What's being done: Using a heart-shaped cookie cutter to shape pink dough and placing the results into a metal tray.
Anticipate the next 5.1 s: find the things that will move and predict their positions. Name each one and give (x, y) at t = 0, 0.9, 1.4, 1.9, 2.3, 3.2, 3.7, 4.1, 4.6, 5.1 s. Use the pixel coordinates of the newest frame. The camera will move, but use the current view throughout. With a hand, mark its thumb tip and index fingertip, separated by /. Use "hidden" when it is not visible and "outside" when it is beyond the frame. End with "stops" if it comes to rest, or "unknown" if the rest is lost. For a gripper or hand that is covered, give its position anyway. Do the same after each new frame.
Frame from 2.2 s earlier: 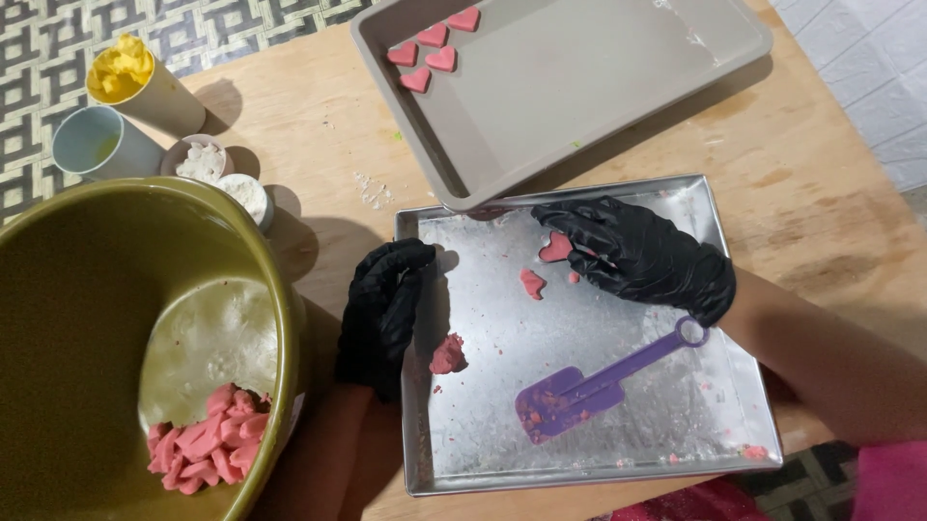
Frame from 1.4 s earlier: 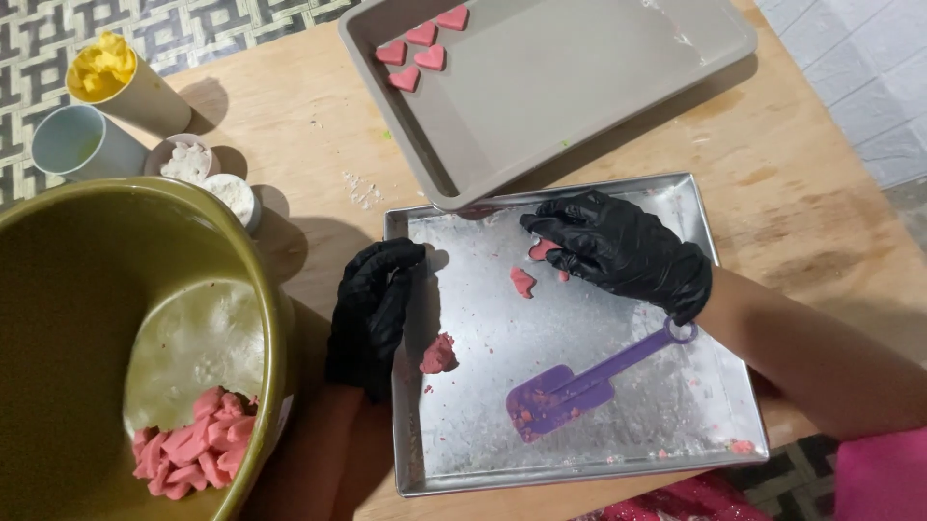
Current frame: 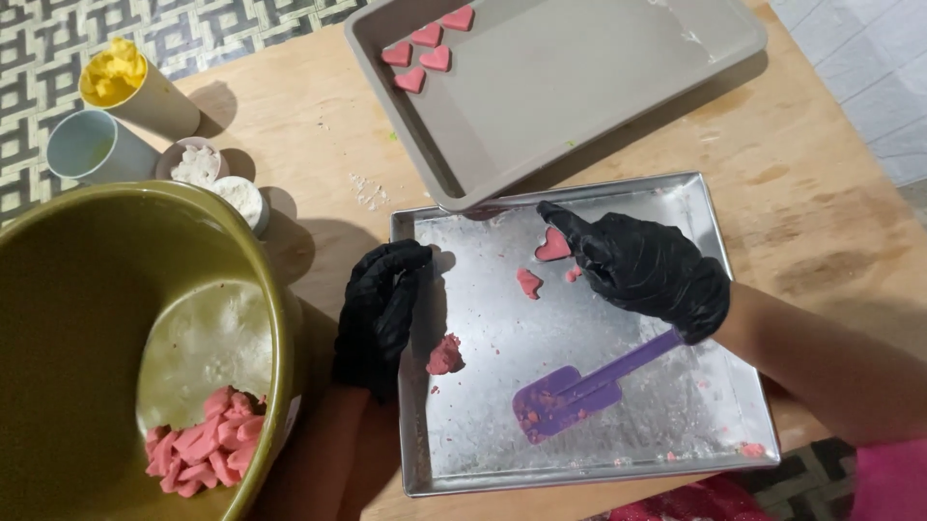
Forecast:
metal heart-shaped cookie cutter: (553, 246) (553, 246) (544, 251) (543, 258) (548, 256) (559, 253) (565, 253) (569, 253) (575, 254) (587, 244)
notched pink dough scrap: (529, 284) (550, 320) stops
right hand: (577, 260)/(551, 219) (546, 299)/(520, 268) (551, 262)/(529, 231) (556, 265)/(525, 243) (559, 265)/(519, 248) (563, 300)/(549, 246) (582, 294)/(563, 254) (595, 292)/(570, 257) (595, 287)/(577, 244) (596, 271)/(586, 232)

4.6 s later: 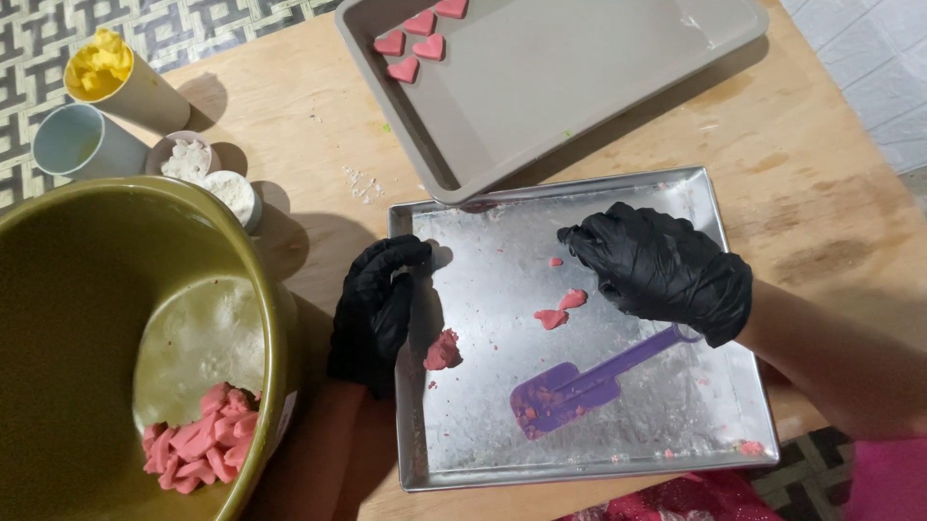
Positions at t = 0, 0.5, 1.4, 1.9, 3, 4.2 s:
metal heart-shaped cookie cutter: (577, 249) (588, 239) (597, 229) (604, 222) (575, 281) (563, 228)
pink dough heart: hidden hidden hidden (605, 234) (552, 307) (549, 301)
left hand: (415, 275)/(434, 254) (416, 275)/(435, 254) (409, 276)/(426, 254) (412, 279)/(430, 258) (500, 279)/(560, 269) (476, 333)/(577, 298)
right hand: (597, 283)/(578, 239) (598, 266)/(587, 227) (618, 232)/(620, 190) (626, 228)/(587, 192) (587, 294)/(567, 254) (560, 309)/(564, 300)

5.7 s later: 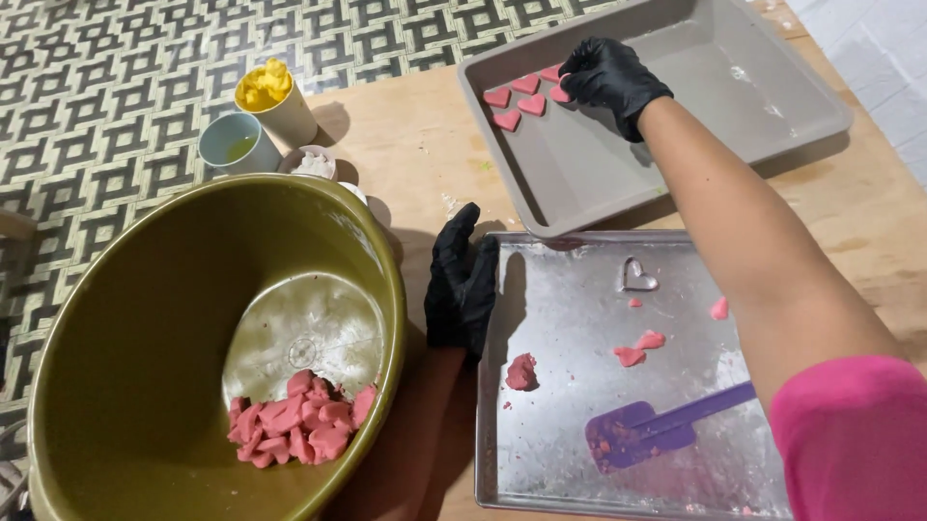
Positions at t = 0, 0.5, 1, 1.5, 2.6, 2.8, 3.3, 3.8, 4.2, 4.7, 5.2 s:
rough lump of pink dough: (521, 373) (521, 373) (521, 373) (521, 373) (521, 373) (521, 373) (521, 373) (521, 373) (513, 374) (501, 375) (543, 336)
left hand: (486, 243)/(467, 212) (485, 241)/(469, 210) (484, 239)/(471, 209) (484, 239)/(473, 209) (487, 239)/(473, 211) (489, 242)/(475, 213) (501, 257)/(491, 221) (488, 259)/(485, 223) (486, 248)/(482, 213) stops
right hand: (566, 84)/(565, 76) (562, 83)/(561, 75) (575, 80)/(572, 67) (558, 98)/(569, 60) (560, 103)/(552, 68) (658, 229)/(636, 200) (667, 327)/(649, 309) (639, 367)/(605, 351) (536, 397)/(483, 399) (521, 387)/(485, 385) (556, 368)/(534, 352)

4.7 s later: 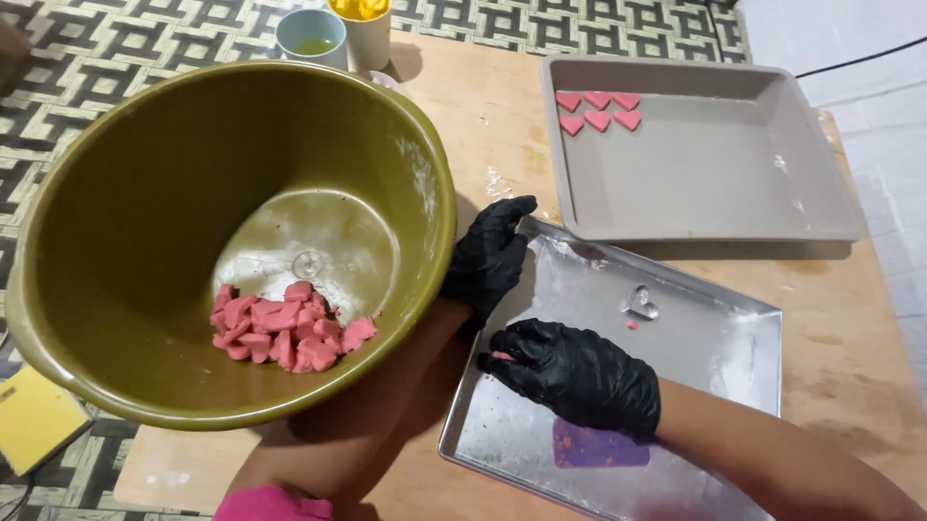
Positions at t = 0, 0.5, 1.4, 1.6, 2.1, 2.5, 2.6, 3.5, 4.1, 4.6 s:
rough lump of pink dough: (503, 355) (547, 333) (628, 270) (621, 294) (616, 297) (617, 319) (631, 310) (602, 288) (618, 274) (605, 321)
left hand: (517, 238)/(527, 201) (519, 234)/(526, 201) (521, 232)/(529, 200) (525, 225)/(523, 196) (520, 234)/(528, 204) (524, 232)/(531, 204) (523, 234)/(530, 206) (518, 235)/(528, 209) (535, 223)/(530, 201) (520, 235)/(530, 206)
right hand: (518, 372)/(486, 359) (553, 366)/(535, 345) (605, 272)/(595, 260) (591, 294)/(588, 291) (593, 306)/(588, 285) (619, 296)/(585, 284) (636, 275)/(596, 280) (594, 289)/(578, 266) (600, 284)/(595, 240) (577, 331)/(567, 327)

